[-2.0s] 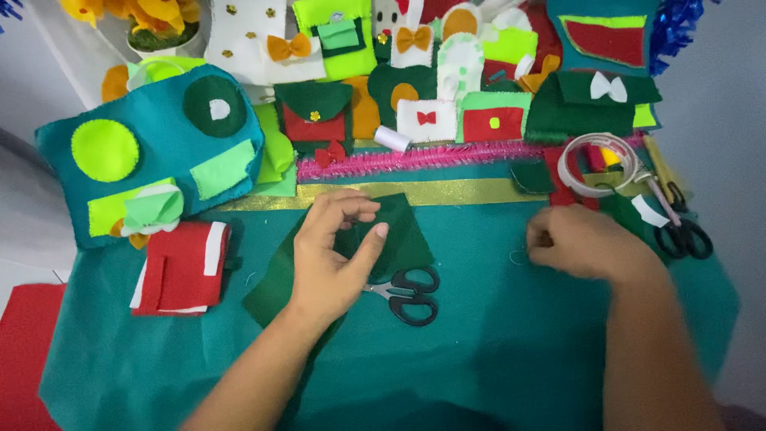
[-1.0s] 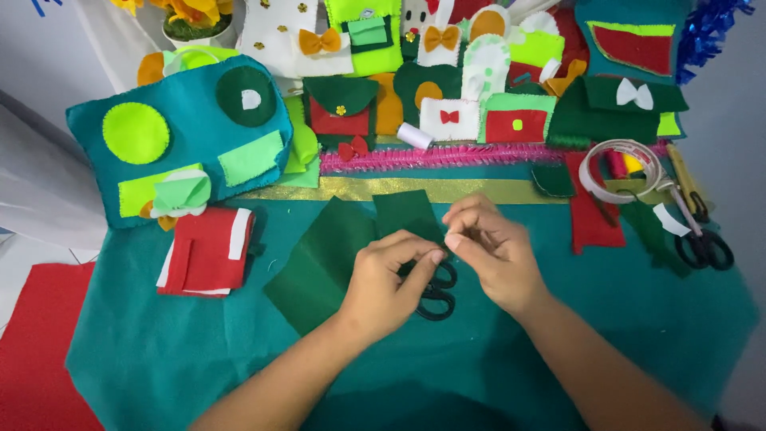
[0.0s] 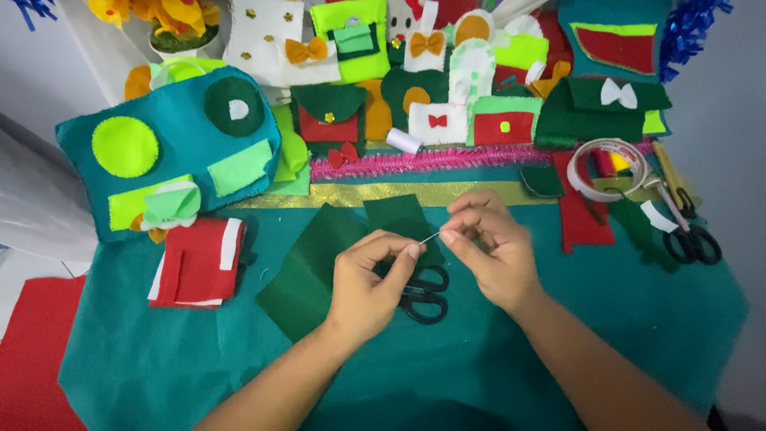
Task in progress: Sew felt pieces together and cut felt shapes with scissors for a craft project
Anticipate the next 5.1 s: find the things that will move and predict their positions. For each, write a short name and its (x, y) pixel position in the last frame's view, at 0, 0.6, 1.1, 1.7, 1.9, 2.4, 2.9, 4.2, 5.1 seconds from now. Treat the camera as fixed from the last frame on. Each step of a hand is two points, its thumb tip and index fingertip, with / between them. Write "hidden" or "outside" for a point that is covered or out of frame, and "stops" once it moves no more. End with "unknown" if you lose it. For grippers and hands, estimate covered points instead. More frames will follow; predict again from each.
sewing needle: (430, 237) (423, 234) (401, 216) (398, 214) (395, 212) (391, 208) (394, 215) (396, 219) hidden
short white thread: (442, 230) (462, 218) (551, 225) (642, 233) (641, 234) hidden hidden hidden hidden
roll of white tape: (607, 170) (607, 170) (607, 170) (607, 170) (607, 170) (636, 161) (614, 193) stops
spool of pink thread: (602, 163) (602, 163) (602, 163) (602, 163) (602, 163) (602, 163) (602, 163) (486, 192) (419, 219)
left hand: (414, 245)/(426, 252) (408, 247)/(417, 251) (390, 229)/(398, 229) (386, 230)/(397, 230) (383, 226)/(397, 227) (392, 232)/(398, 222) (394, 234)/(400, 227) (406, 240)/(406, 239) (413, 245)/(414, 238)
right hand: (446, 232)/(444, 230) (499, 206)/(492, 214) (717, 172)/(723, 173) (693, 164)/(684, 179) (661, 159)/(670, 163) (689, 164)/(691, 165) (646, 141)/(637, 163) (485, 207)/(492, 187) (432, 250)/(442, 211)

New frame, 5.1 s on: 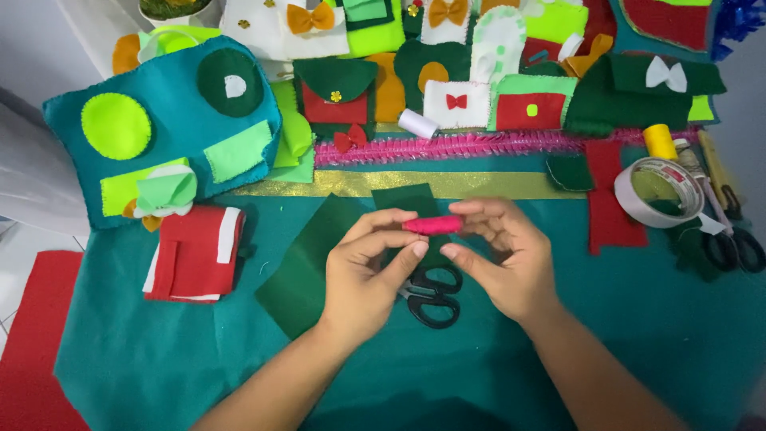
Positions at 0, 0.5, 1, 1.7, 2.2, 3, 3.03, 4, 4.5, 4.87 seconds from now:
left hand: (424, 245)/(426, 239) (429, 255)/(433, 246) (432, 257)/(436, 252) (424, 250)/(426, 243) (430, 259)/(442, 257) stops
right hand: (445, 250)/(459, 208) (478, 221)/(475, 221) (446, 239)/(451, 228) (522, 200)/(517, 201) (455, 260)/(477, 245) (452, 262)/(475, 241) (453, 262)/(475, 241) stops

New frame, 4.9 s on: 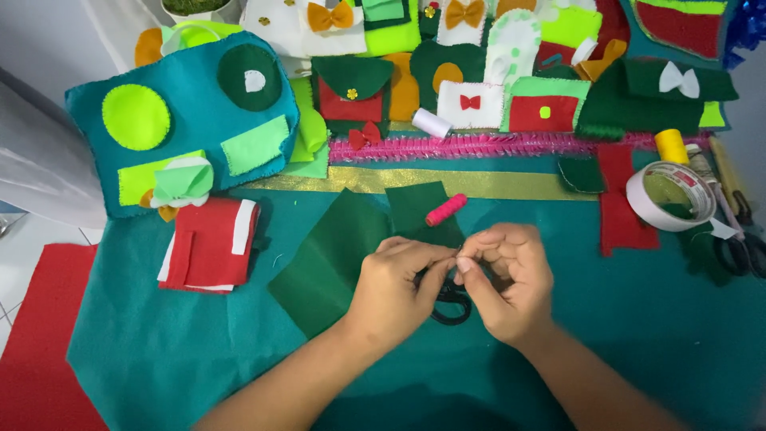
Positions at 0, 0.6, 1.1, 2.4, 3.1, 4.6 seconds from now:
left hand: (447, 257)/(459, 256) (447, 257)/(459, 259) (446, 259)/(455, 262) (427, 234)/(427, 230) (460, 263)/(459, 262) (455, 259)/(460, 256)
right hand: (467, 259)/(482, 237) (468, 257)/(484, 234) (464, 254)/(482, 238) (479, 254)/(491, 231) (472, 252)/(498, 224) (474, 256)/(508, 219)

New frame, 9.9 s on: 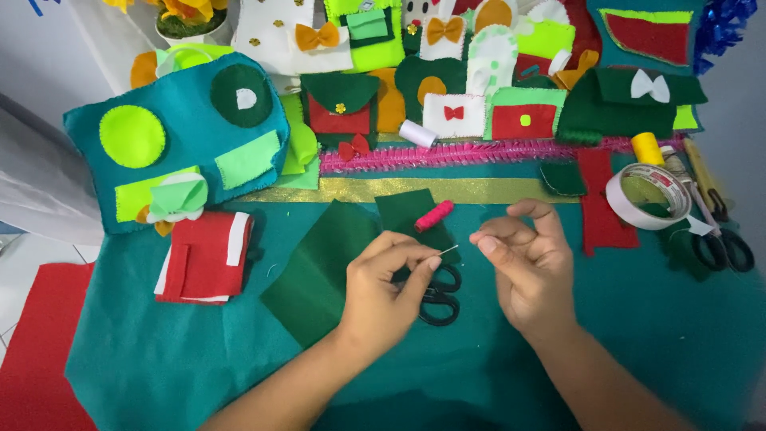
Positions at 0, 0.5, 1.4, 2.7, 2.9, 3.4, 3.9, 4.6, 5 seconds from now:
left hand: (432, 258)/(441, 254) (436, 262)/(444, 263) (415, 246)/(425, 244) (463, 291)/(468, 283) (462, 286)/(465, 280) (459, 282)/(464, 277) stops
right hand: (485, 243)/(514, 213) (456, 277)/(455, 264) (451, 267)/(458, 233) (486, 279)/(484, 295) (480, 275)/(473, 283) (466, 276)/(461, 281) (466, 278)/(467, 288) (465, 279)/(465, 288) (465, 275)/(464, 281)

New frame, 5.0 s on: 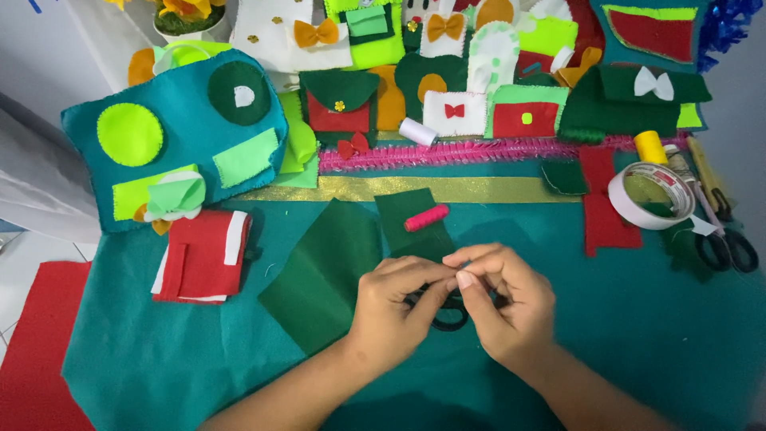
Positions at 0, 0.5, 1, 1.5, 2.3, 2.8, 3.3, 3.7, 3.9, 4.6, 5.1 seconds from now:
left hand: (457, 278)/(461, 278) (452, 279)/(461, 274) (436, 273)/(449, 266) (444, 273)/(452, 270) (449, 279)/(457, 279) (449, 278)/(456, 277) (451, 278)/(455, 280) (451, 279)/(457, 279) (452, 278)/(454, 281) (444, 281)/(457, 278) (436, 276)/(450, 271)
right hand: (465, 274)/(463, 280) (464, 269)/(457, 268) (503, 233)/(494, 233) (466, 266)/(460, 264) (466, 277)/(460, 284) (464, 276)/(461, 284) (464, 274)/(461, 280) (464, 274)/(462, 280) (463, 275)/(460, 280) (465, 267)/(461, 269) (476, 256)/(467, 253)

